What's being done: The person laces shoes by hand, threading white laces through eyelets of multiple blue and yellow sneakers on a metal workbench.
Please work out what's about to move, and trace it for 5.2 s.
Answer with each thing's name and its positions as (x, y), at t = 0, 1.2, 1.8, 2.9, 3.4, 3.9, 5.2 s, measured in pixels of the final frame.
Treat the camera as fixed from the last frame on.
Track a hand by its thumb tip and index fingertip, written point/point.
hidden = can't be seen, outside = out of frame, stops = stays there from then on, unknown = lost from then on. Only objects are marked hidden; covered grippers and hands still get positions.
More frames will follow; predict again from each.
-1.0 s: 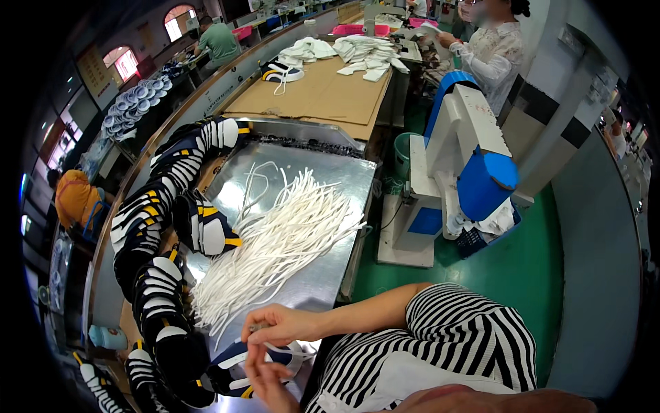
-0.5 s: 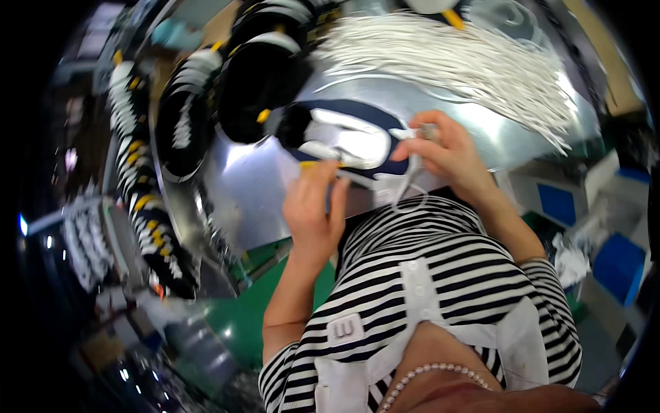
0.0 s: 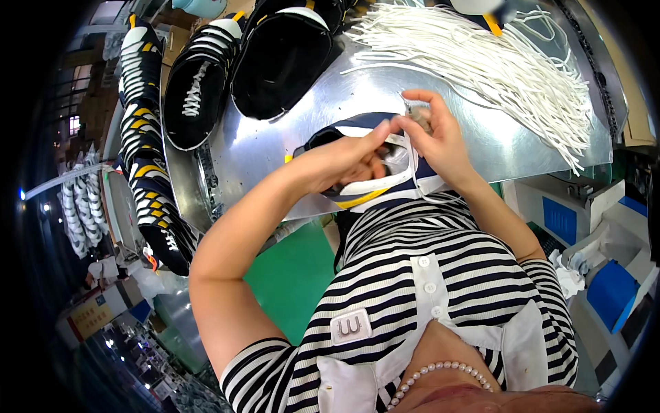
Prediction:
navy, white and yellow sneaker upper: (359, 160) (370, 125) (369, 119) (354, 125) (350, 114) (288, 90) (360, 134)
white shoelace: (412, 163) hidden (424, 143) (395, 155) (388, 145) (368, 129) (379, 106)
lacing hook tool: (418, 116) (423, 161) (432, 129) (443, 93) (438, 67) hidden (407, 135)
left hand: (389, 135)/(380, 168) (398, 132)/(396, 137) (398, 121)/(400, 124) (378, 135)/(375, 127) (368, 143)/(360, 125) (284, 94)/(272, 78) (376, 121)/(365, 125)
right hand: (405, 117)/(406, 101) (410, 167)/(405, 150) (423, 128)/(427, 123) (410, 111)/(417, 86) (414, 74)/(418, 67) (423, 211)/(432, 208) (403, 138)/(408, 134)

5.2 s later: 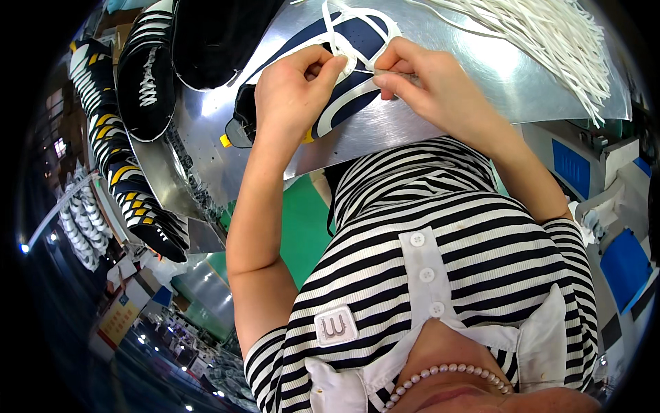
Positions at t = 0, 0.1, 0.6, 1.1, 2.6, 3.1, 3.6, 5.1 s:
navy, white and yellow sneaker upper: (325, 81) (326, 79) (329, 78) (295, 81) (351, 66) (353, 57) (355, 62) (341, 79)
white shoelace: (343, 43) (345, 42) (349, 43) (367, 67) (259, 82) (397, 49) (408, 78) (402, 95)
lacing hook tool: (384, 73) (385, 71) (384, 72) (386, 76) (495, 24) (493, 25) (414, 47) (414, 60)
left hand: (343, 62)/(333, 68) (344, 61)/(334, 68) (348, 68)/(339, 67) (332, 88)/(329, 76) (135, 161)/(132, 161) (359, 114)/(360, 107) (366, 41)/(364, 34) (373, 68)/(373, 65)
right hand: (379, 78)/(386, 72) (378, 77)/(385, 73) (379, 76)/(388, 71) (404, 94)/(405, 74) (449, 33)/(453, 7) (452, 11)/(448, 3) (388, 53)/(383, 47) (402, 66)/(406, 56)

